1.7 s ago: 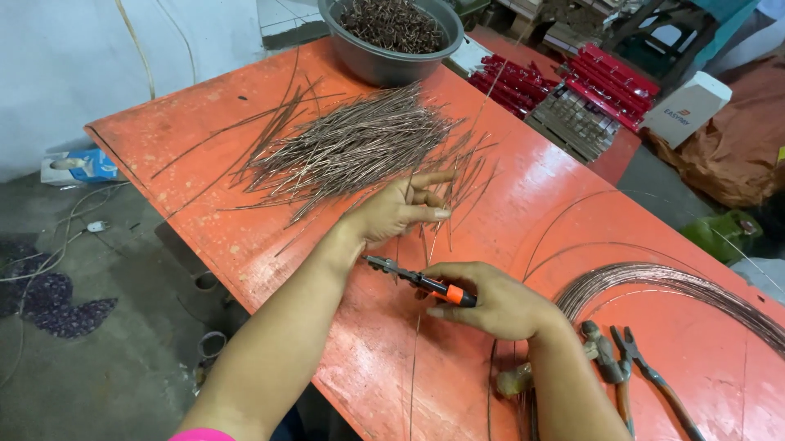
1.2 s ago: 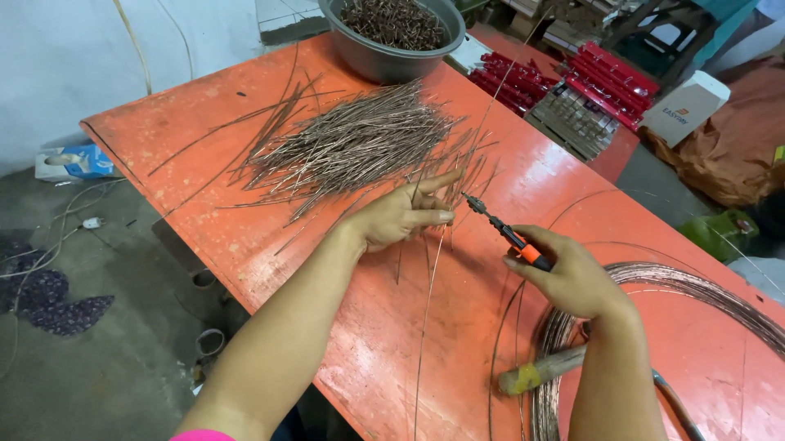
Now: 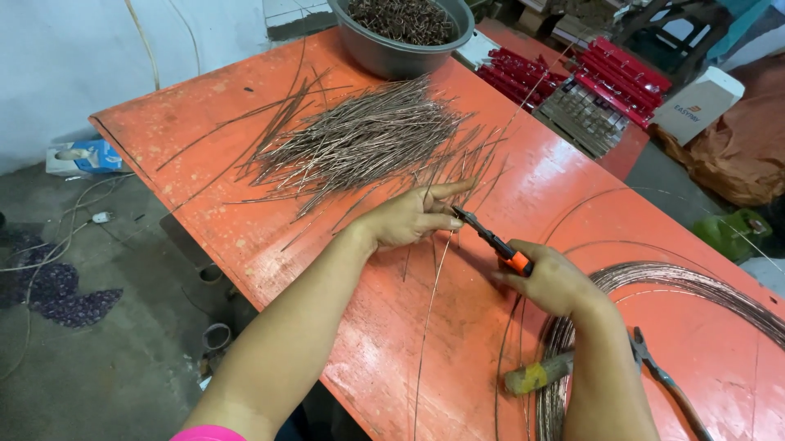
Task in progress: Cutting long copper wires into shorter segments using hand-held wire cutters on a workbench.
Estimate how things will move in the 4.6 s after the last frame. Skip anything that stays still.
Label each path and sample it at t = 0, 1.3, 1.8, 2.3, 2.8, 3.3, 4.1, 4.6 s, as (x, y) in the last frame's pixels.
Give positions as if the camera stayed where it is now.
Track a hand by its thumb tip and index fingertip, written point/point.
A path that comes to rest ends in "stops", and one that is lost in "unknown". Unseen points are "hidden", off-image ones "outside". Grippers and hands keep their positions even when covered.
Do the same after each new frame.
orange and black wire cutters: (497, 244) (500, 228) (508, 242) stops
long copper wire strand: (428, 312) (419, 301) (424, 300) (425, 301) (423, 354) (424, 366) (420, 321) (429, 321)
short copper wire piece: (418, 220) (407, 218) (410, 215) (411, 217) hidden hidden (415, 232) (416, 240)
left hand: (458, 225)/(473, 184) (436, 190)/(440, 186) (435, 190)/(438, 186) (437, 192)/(440, 189) (428, 187)/(430, 184) (433, 180)/(431, 174) (438, 172)/(442, 179) (449, 198)/(469, 201)
right hand: (496, 278)/(497, 259) (488, 248)/(527, 232) (470, 224)/(486, 233) (458, 192)/(466, 187) (293, 155)/(302, 143) (269, 141)/(274, 132) (429, 269)/(427, 276) (436, 264)/(434, 270)

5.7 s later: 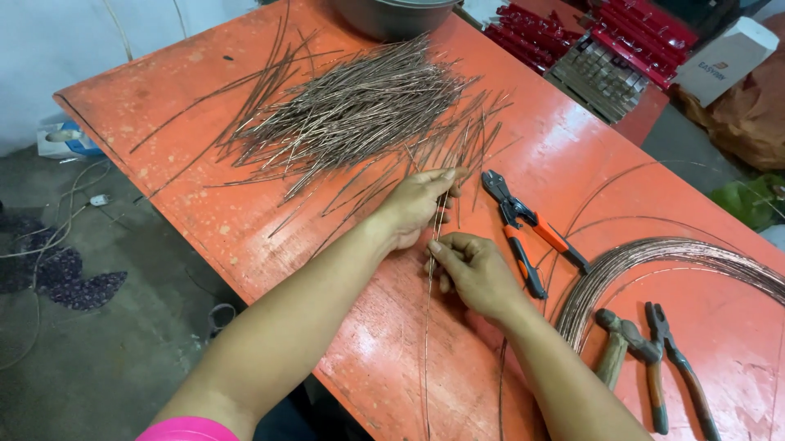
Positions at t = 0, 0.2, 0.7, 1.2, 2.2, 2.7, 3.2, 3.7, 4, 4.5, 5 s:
orange and black wire cutters: (521, 225) (521, 225) (521, 225) (518, 224) (549, 211) (470, 278) (465, 280) (482, 253) (461, 278) (453, 280) (453, 281)
long copper wire strand: (428, 312) (428, 310) (424, 311) (409, 306) (409, 312) (405, 315) (404, 312) (401, 309) (394, 311) stops
short copper wire piece: (439, 218) (439, 216) (437, 217) (421, 207) (421, 206) (416, 210) stops
left hand: (450, 173)/(462, 170) (452, 171)/(464, 168) (452, 174)/(470, 172) (432, 159)/(451, 157) (436, 162)/(452, 160) (434, 158)/(453, 158) (434, 159)/(453, 156) (432, 154)/(448, 153) stops
right hand: (434, 243)/(426, 256) (431, 241)/(422, 251) (432, 243)/(426, 259) (520, 263)/(540, 271) (544, 257)/(539, 224) (502, 298)/(490, 269) (499, 299)/(486, 271) (501, 287)/(490, 258) (493, 306)/(483, 270) (487, 302)/(474, 276) (478, 304)/(474, 291)

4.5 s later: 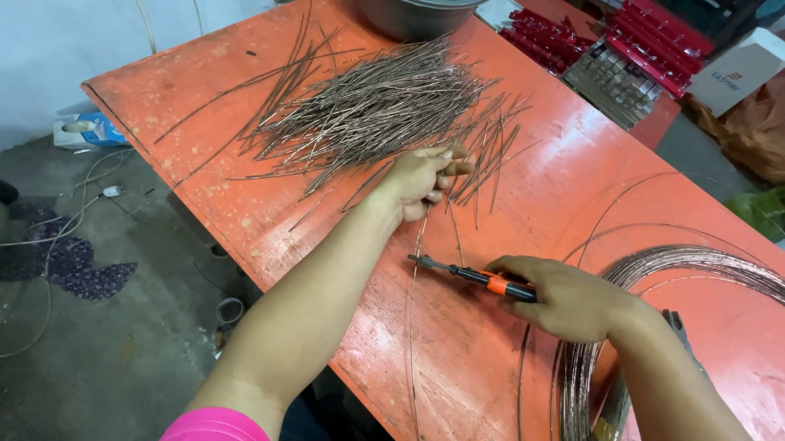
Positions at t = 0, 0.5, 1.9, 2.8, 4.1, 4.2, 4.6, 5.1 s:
orange and black wire cutters: (475, 277) (474, 277) (517, 213) (524, 226) (479, 281) (479, 282) (488, 274) (526, 214)
long copper wire strand: (412, 306) (407, 306) (454, 324) (427, 328) (411, 317) (411, 314) (429, 311) (491, 309)
short copper wire piece: (427, 208) (430, 205) (448, 269) (432, 251) (425, 206) (427, 204) (418, 203) (440, 271)
left hand: (449, 154)/(467, 151) (449, 153)/(468, 150) (454, 235)/(472, 234) (437, 219)/(457, 219) (440, 157)/(455, 159) (441, 155)/(456, 157) (429, 145)/(447, 144) (459, 225)/(473, 224)
right hand: (506, 301)/(492, 275) (496, 302)/(491, 290) (531, 252)/(534, 240) (535, 260)/(555, 272) (501, 309)/(495, 286) (500, 312)/(494, 287) (509, 302)/(511, 291) (542, 248)/(541, 240)

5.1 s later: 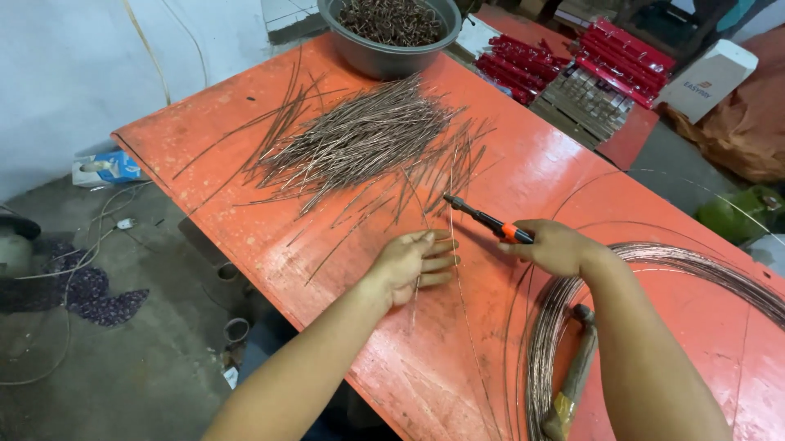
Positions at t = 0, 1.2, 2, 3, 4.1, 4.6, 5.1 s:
orange and black wire cutters: (489, 222) (500, 235) (497, 251) (465, 260) (450, 286) (448, 283) (474, 228)
long copper wire strand: (464, 306) (450, 342) (485, 373) (379, 318) (393, 322) (397, 320) (440, 314)
short copper wire piece: (420, 276) (439, 296) (468, 313) (393, 220) (405, 221) (410, 217) (394, 258)
left hand: (432, 235)/(447, 233) (445, 262)/(462, 267) (471, 284)/(486, 286) (402, 198)/(416, 201) (415, 178)/(425, 179) (419, 176)/(430, 175) (403, 223)/(410, 220)
right hand: (501, 250)/(503, 243) (516, 267)/(522, 253) (517, 279)/(533, 279) (481, 288)/(493, 282) (468, 305)/(470, 294) (467, 301)/(473, 293) (489, 260)/(500, 247)

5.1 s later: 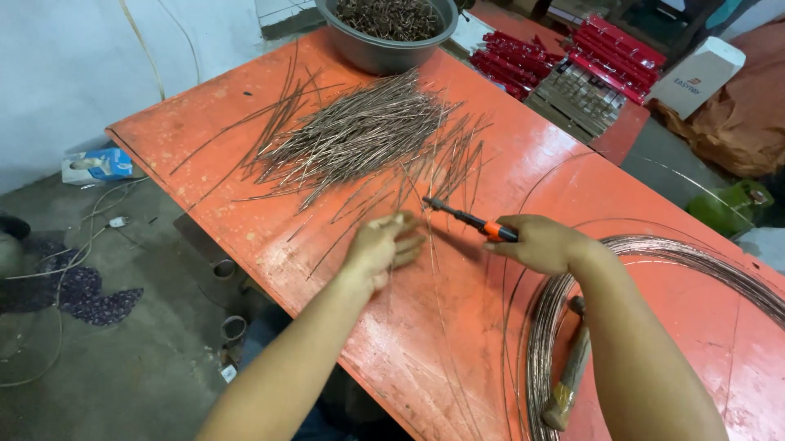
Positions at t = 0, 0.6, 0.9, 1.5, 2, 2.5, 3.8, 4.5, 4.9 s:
orange and black wire cutters: (472, 220) (476, 220) (479, 227) (467, 234) (463, 271) (451, 275) (471, 248) (474, 215) (478, 219)
long copper wire strand: (439, 306) (433, 329) (416, 342) (385, 325) (399, 312) (403, 312) (443, 300) (444, 332) (432, 339)
short copper wire piece: (392, 251) (424, 281) (422, 278) (388, 257) (383, 205) (395, 215) (374, 226) (426, 278) (422, 277)
left hand: (402, 216)/(409, 214) (425, 252)/(437, 248) (423, 252)/(436, 248) (389, 231)/(404, 229) (384, 169)/(398, 167) (395, 169)/(410, 173) (380, 191)/(381, 187) (426, 249)/(440, 246) (421, 245)/(436, 242)
right hand: (487, 252)/(498, 240) (496, 245)/(501, 244) (499, 256)/(504, 254) (480, 261)/(495, 266) (484, 295)/(485, 281) (471, 295)/(469, 282) (489, 275)/(491, 262) (493, 245)/(496, 235) (496, 249)/(494, 235)

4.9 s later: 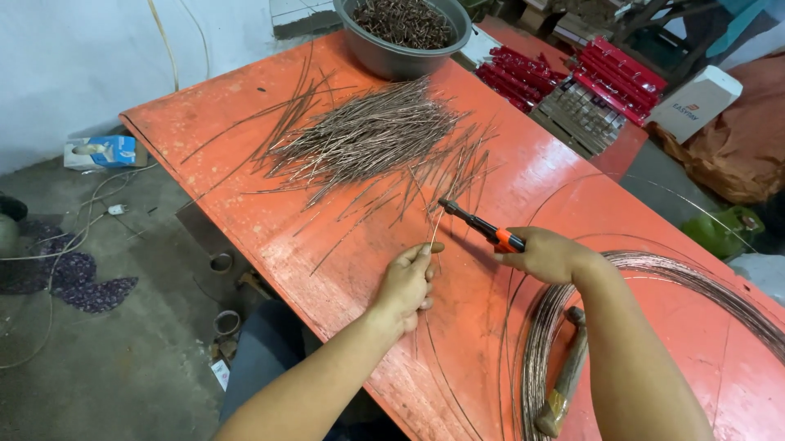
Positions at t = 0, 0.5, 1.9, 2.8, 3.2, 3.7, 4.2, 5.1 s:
orange and black wire cutters: (482, 225) (480, 233) (455, 281) (478, 224) (481, 226) (478, 233) (489, 238) (461, 259)
long copper wire strand: (432, 341) (427, 351) (421, 328) (477, 323) (455, 340) (440, 351) (436, 344) (427, 316)
short copper wire piece: (424, 279) (420, 283) (409, 224) (435, 273) (431, 280) (423, 282) (408, 259) (396, 173)
left hand: (425, 248)/(440, 245) (424, 253)/(439, 249) (419, 187)/(432, 187) (439, 243)/(453, 238) (429, 249)/(444, 245) (423, 251)/(439, 251) (409, 230)/(425, 231) (393, 150)/(409, 147)
right hand: (498, 255)/(497, 242) (493, 266)/(508, 270) (475, 302)/(475, 292) (496, 254)/(495, 249) (496, 254)/(500, 249) (491, 268)/(504, 271) (496, 268)/(521, 281) (455, 301)/(470, 303)

